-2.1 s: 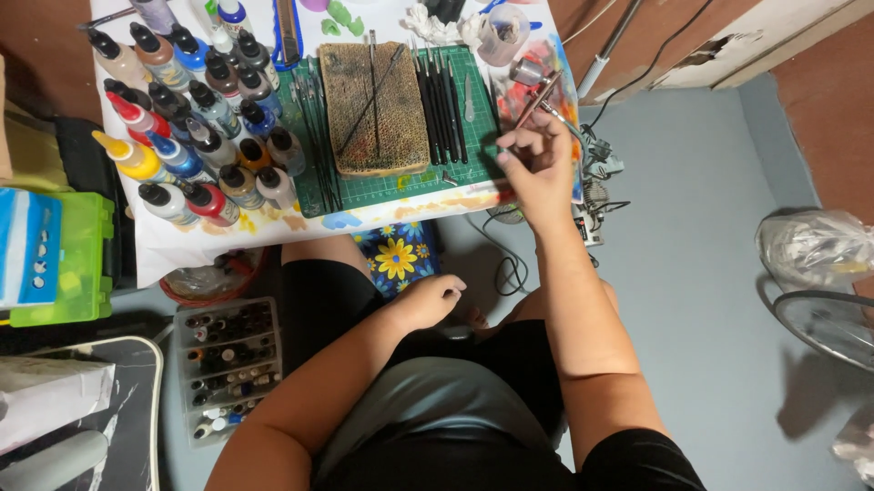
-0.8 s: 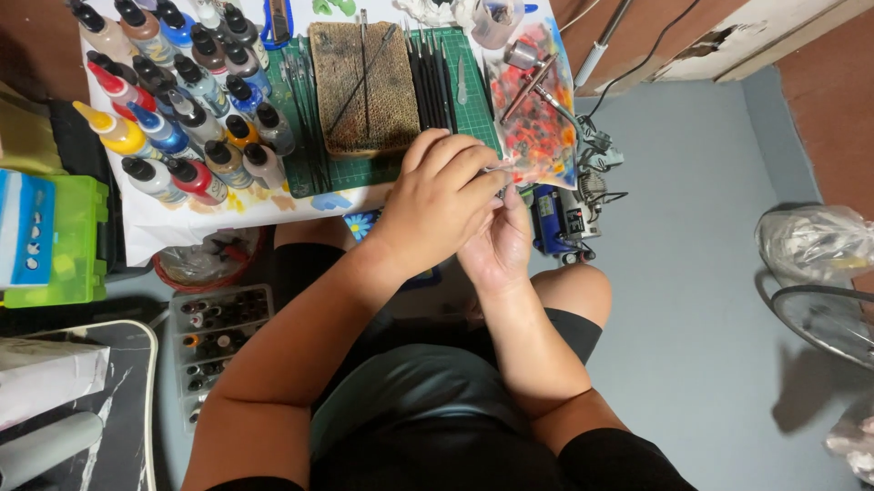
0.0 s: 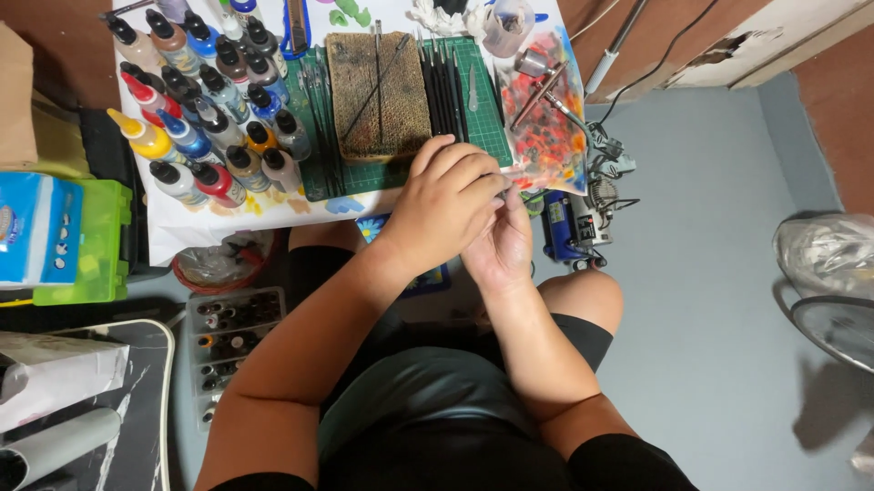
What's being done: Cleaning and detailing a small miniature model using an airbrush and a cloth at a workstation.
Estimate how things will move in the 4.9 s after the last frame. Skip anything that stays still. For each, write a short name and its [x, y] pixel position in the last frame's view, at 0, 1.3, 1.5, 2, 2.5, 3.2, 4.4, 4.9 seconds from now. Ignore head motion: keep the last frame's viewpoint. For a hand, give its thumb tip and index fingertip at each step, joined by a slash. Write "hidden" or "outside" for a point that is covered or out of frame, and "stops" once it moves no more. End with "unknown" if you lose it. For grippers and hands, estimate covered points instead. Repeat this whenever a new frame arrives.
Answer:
small dark miniature piece: [501, 195] hidden hidden hidden [481, 133] stops
left hand: [502, 196]/[501, 185] [473, 174]/[463, 150] [485, 157]/[476, 135] [489, 138]/[477, 133] [481, 119]/[469, 124] [415, 168]/[418, 170] [407, 195]/[407, 189] [407, 193]/[407, 189]
right hand: [518, 186]/[502, 182] [496, 211]/[474, 202] [480, 241]/[467, 233] [479, 242]/[473, 234] [480, 242]/[474, 233] [476, 239]/[476, 239] [457, 178]/[449, 144] [459, 178]/[447, 145]

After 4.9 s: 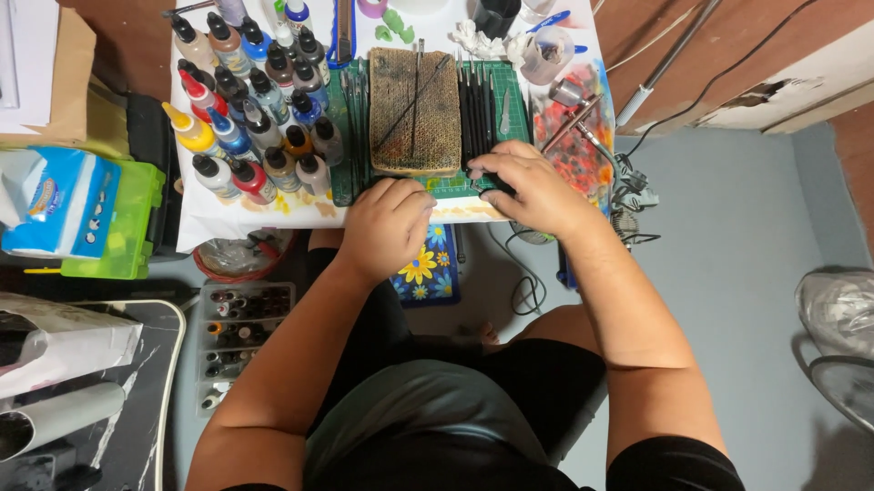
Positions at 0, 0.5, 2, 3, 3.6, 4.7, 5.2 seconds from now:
small gray miniature piece: [475, 183] [506, 173] [513, 226] hidden [528, 167] hidden hidden
left hand: [428, 208]/[428, 204] [433, 207]/[433, 203] [502, 226]/[508, 216] [514, 168]/[515, 155] [498, 194]/[494, 193] [510, 168]/[502, 156] [509, 167]/[501, 157]
right hand: [481, 198]/[473, 165] [504, 190]/[517, 138] [525, 232]/[512, 221] [504, 263]/[496, 245] [491, 254]/[488, 261] [527, 177]/[534, 140] [526, 175]/[539, 135]

